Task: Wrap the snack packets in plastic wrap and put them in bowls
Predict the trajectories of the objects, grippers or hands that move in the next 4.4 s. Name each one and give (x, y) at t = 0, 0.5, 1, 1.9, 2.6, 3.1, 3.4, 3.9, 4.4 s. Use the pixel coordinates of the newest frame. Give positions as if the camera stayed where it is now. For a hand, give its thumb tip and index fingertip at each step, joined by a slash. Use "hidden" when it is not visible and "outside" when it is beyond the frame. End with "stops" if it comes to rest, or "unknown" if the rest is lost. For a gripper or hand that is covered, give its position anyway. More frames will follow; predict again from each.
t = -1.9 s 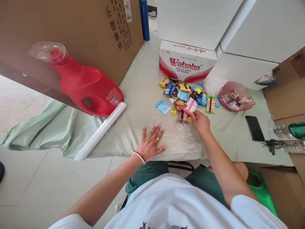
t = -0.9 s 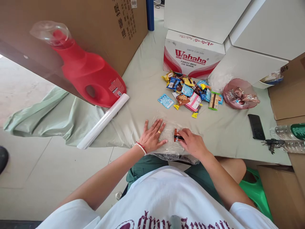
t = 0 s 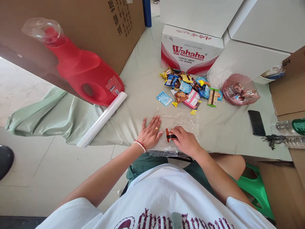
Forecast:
brown snack packet: (181, 97) (181, 96) (175, 121) (171, 133) (173, 132) stops
clear plastic wrap sheet: (174, 135) (176, 132) (174, 132) (175, 131) (173, 133) (173, 131) (173, 132) (172, 127) (170, 129)
left hand: (162, 131)/(163, 118) (162, 131)/(162, 118) (163, 131)/(162, 118) (163, 131)/(162, 118) (158, 130)/(159, 119) (148, 151)/(158, 146) (154, 137)/(156, 137) (149, 122)/(150, 124) (157, 127)/(157, 127)
right hand: (175, 140)/(170, 131) (183, 97)/(188, 93) (178, 126)/(175, 126) (174, 139)/(169, 128) (173, 136)/(171, 124) (190, 153)/(185, 146) (192, 140)/(188, 139) (193, 126)/(192, 124) (174, 137)/(172, 124)

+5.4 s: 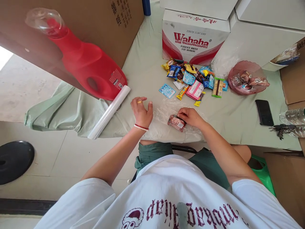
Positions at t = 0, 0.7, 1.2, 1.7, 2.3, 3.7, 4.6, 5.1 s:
red and black snack packet: (177, 123) (179, 123) (177, 125) (175, 120) (175, 120) hidden (245, 71) hidden
brown snack packet: (177, 122) (180, 121) (177, 123) (174, 118) (174, 118) hidden (247, 68) hidden
clear plastic wrap sheet: (174, 122) (182, 125) (174, 118) (174, 118) (172, 123) (167, 123) (246, 70) hidden
left hand: (149, 103)/(147, 100) (173, 123)/(179, 119) (173, 124)/(177, 124) (166, 108)/(159, 105) (172, 118)/(165, 117) (164, 133)/(171, 131) (154, 120)/(156, 120) (154, 120)/(156, 120)
right hand: (177, 115)/(177, 117) (185, 111)/(187, 107) (178, 118)/(174, 117) (174, 125)/(168, 120) (174, 128)/(168, 122) (167, 117)/(168, 115) (259, 58)/(251, 65) (248, 60)/(246, 62)

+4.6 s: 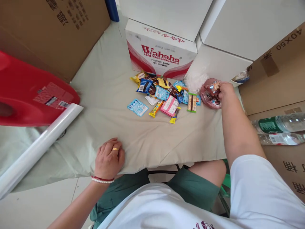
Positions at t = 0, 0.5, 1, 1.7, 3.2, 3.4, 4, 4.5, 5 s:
clear plastic wrap sheet: hidden hidden hidden (177, 157) (149, 146) (153, 145) (157, 143) (164, 142) (157, 143)
left hand: (121, 147)/(123, 146) (120, 147)/(124, 146) (120, 148)/(124, 147) (174, 159)/(170, 155) (129, 140)/(127, 141) (131, 138)/(126, 143) (129, 144)/(132, 131) (144, 125)/(143, 127) (139, 132)/(142, 128)
right hand: (224, 77)/(219, 82) (216, 78)/(215, 79) unknown

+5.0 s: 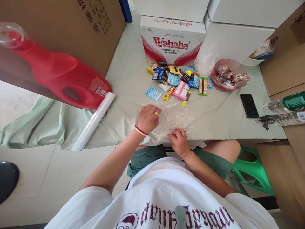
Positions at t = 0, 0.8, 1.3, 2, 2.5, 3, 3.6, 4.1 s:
clear plastic wrap sheet: (171, 122) (170, 123) (168, 125) (173, 125) (171, 125) (172, 126) (172, 129) (169, 128)
pink and white snack packet: (182, 90) (182, 90) (182, 90) (178, 90) (186, 87) (206, 105) (169, 122) (166, 122)
left hand: (155, 113)/(158, 110) (160, 129)/(161, 111) (155, 124)/(159, 110) (156, 127)/(157, 112) stops
right hand: (172, 136)/(166, 136) (160, 149)/(160, 151) (178, 122)/(178, 116) (179, 88)/(186, 90) (184, 90)/(189, 83) (207, 108)/(210, 100) (170, 120)/(166, 117) (169, 128)/(162, 115)

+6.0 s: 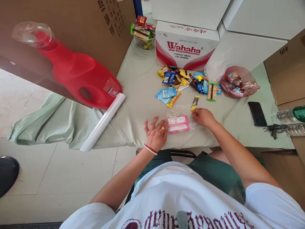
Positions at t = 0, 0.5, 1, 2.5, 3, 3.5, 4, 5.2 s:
clear plastic wrap sheet: (180, 121) (179, 123) (177, 123) (173, 119) (174, 118) (178, 122) (170, 119) (168, 117)
pink and white snack packet: (178, 124) (178, 124) (178, 124) (175, 121) (177, 122) (178, 125) (173, 122) (172, 122)
left hand: (167, 130)/(171, 121) (165, 123)/(160, 113) (161, 116)/(157, 119) (156, 111)/(155, 108) (172, 126)/(176, 123) (173, 123)/(177, 120) (163, 112)/(161, 103) (166, 114)/(164, 101)
right hand: (194, 115)/(192, 113) (177, 109)/(174, 103) (180, 105)/(179, 106) (181, 109)/(179, 110) (181, 109)/(180, 110) (180, 120)/(178, 121) (176, 129)/(171, 125) (172, 125)/(172, 128)

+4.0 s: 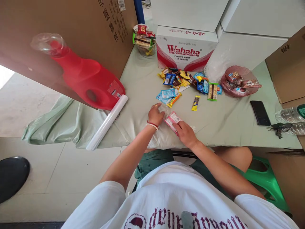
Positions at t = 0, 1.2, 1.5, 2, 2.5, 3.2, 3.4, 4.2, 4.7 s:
clear plastic wrap sheet: (171, 119) (168, 117) (170, 118) (171, 117) (175, 120) (182, 128) (182, 129) (171, 121) (173, 119)
left hand: (164, 112)/(162, 104) (166, 115)/(164, 102) (167, 111)/(165, 108) (172, 104)/(167, 105) (174, 129)/(180, 125) (174, 132)/(180, 122) (175, 132)/(181, 124) (161, 130)/(168, 130) (173, 124)/(173, 124)
right hand: (177, 129)/(172, 126) (172, 125)/(173, 128) (173, 126)/(174, 127) (173, 124)/(173, 128) (176, 129)/(173, 129) (190, 131)/(192, 129) (189, 134)/(189, 134) (167, 126)/(171, 122) (175, 122)/(175, 119)

